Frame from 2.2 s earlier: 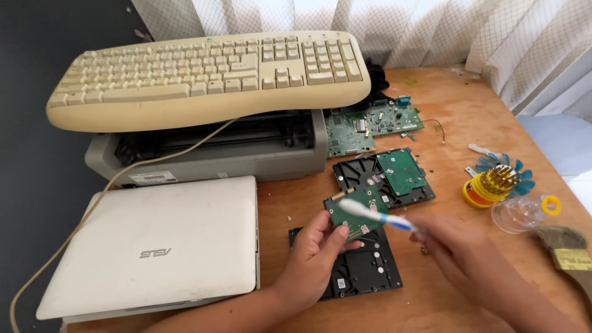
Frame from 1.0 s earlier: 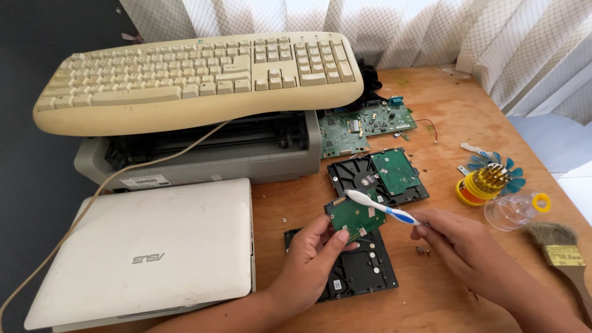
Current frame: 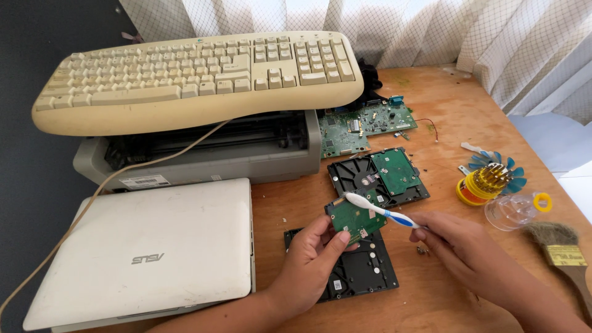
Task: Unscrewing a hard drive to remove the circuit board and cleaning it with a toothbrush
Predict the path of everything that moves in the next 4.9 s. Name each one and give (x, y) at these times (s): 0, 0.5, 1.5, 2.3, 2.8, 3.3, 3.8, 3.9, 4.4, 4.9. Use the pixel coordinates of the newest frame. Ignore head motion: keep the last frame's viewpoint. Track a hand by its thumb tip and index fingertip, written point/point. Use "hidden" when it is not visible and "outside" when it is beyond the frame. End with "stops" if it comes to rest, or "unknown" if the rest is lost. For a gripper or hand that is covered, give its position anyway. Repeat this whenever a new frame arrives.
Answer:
white and blue toothbrush: (390, 215) (389, 215) (390, 216) (390, 214) (386, 213) (401, 195) (387, 213) (380, 220) (395, 202) (402, 199)
right hand: (420, 233)/(407, 237) (420, 234)/(407, 235) (421, 235)/(410, 238) (419, 236)/(404, 236) (422, 235)/(413, 230) (428, 227)/(420, 224) (425, 236)/(416, 239) (419, 241)/(405, 235) (427, 229)/(413, 222) (432, 228)/(418, 216)

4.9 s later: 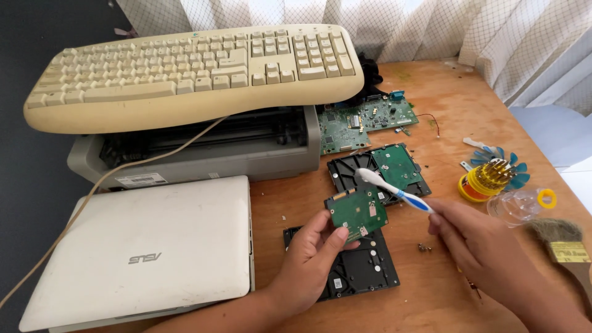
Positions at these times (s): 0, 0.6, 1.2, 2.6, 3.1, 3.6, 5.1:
white and blue toothbrush: (402, 195) (398, 251) (473, 197) (388, 288) (392, 239) (389, 239) (406, 199)
small green hard drive circuit board: (356, 214) (396, 254) (403, 239) (369, 243) (350, 215) (348, 216) (335, 212)
left hand: (346, 229)/(355, 209) (364, 251)/(383, 251) (367, 254)/(382, 250) (360, 247)/(344, 193) (354, 238)/(337, 189) (358, 243)/(336, 189) (337, 233)/(331, 199)
right hand: (434, 224)/(419, 213) (412, 268)/(401, 227) (454, 222)/(442, 214) (406, 268)/(388, 258) (411, 250)/(399, 233) (411, 244)/(395, 230) (440, 217)/(422, 198)

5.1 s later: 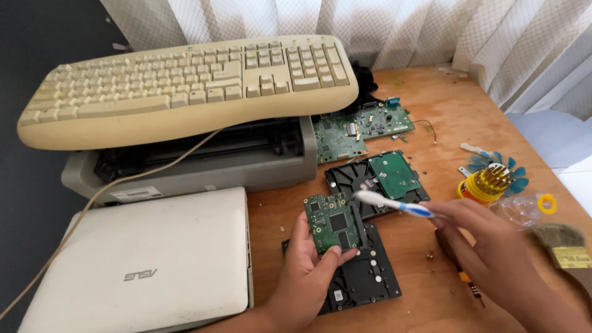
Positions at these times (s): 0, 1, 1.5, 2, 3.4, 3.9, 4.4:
white and blue toothbrush: (404, 207) (391, 239) (418, 203) (396, 245) (424, 294) (375, 239) (394, 202)
small green hard drive circuit board: (333, 223) (333, 221) (338, 227) (340, 226) (382, 264) (349, 229) (344, 224)
left hand: (336, 244)/(329, 209) (333, 244)/(332, 209) (337, 248)/(336, 215) (340, 248)/(340, 214) (365, 271)/(376, 261) (338, 240)/(344, 218) (331, 234)/(339, 218)
right hand: (439, 225)/(421, 207) (428, 239)/(412, 227) (443, 219)/(434, 206) (426, 243)/(407, 226) (408, 277)/(393, 247) (412, 251)/(394, 234) (425, 234)/(412, 222)

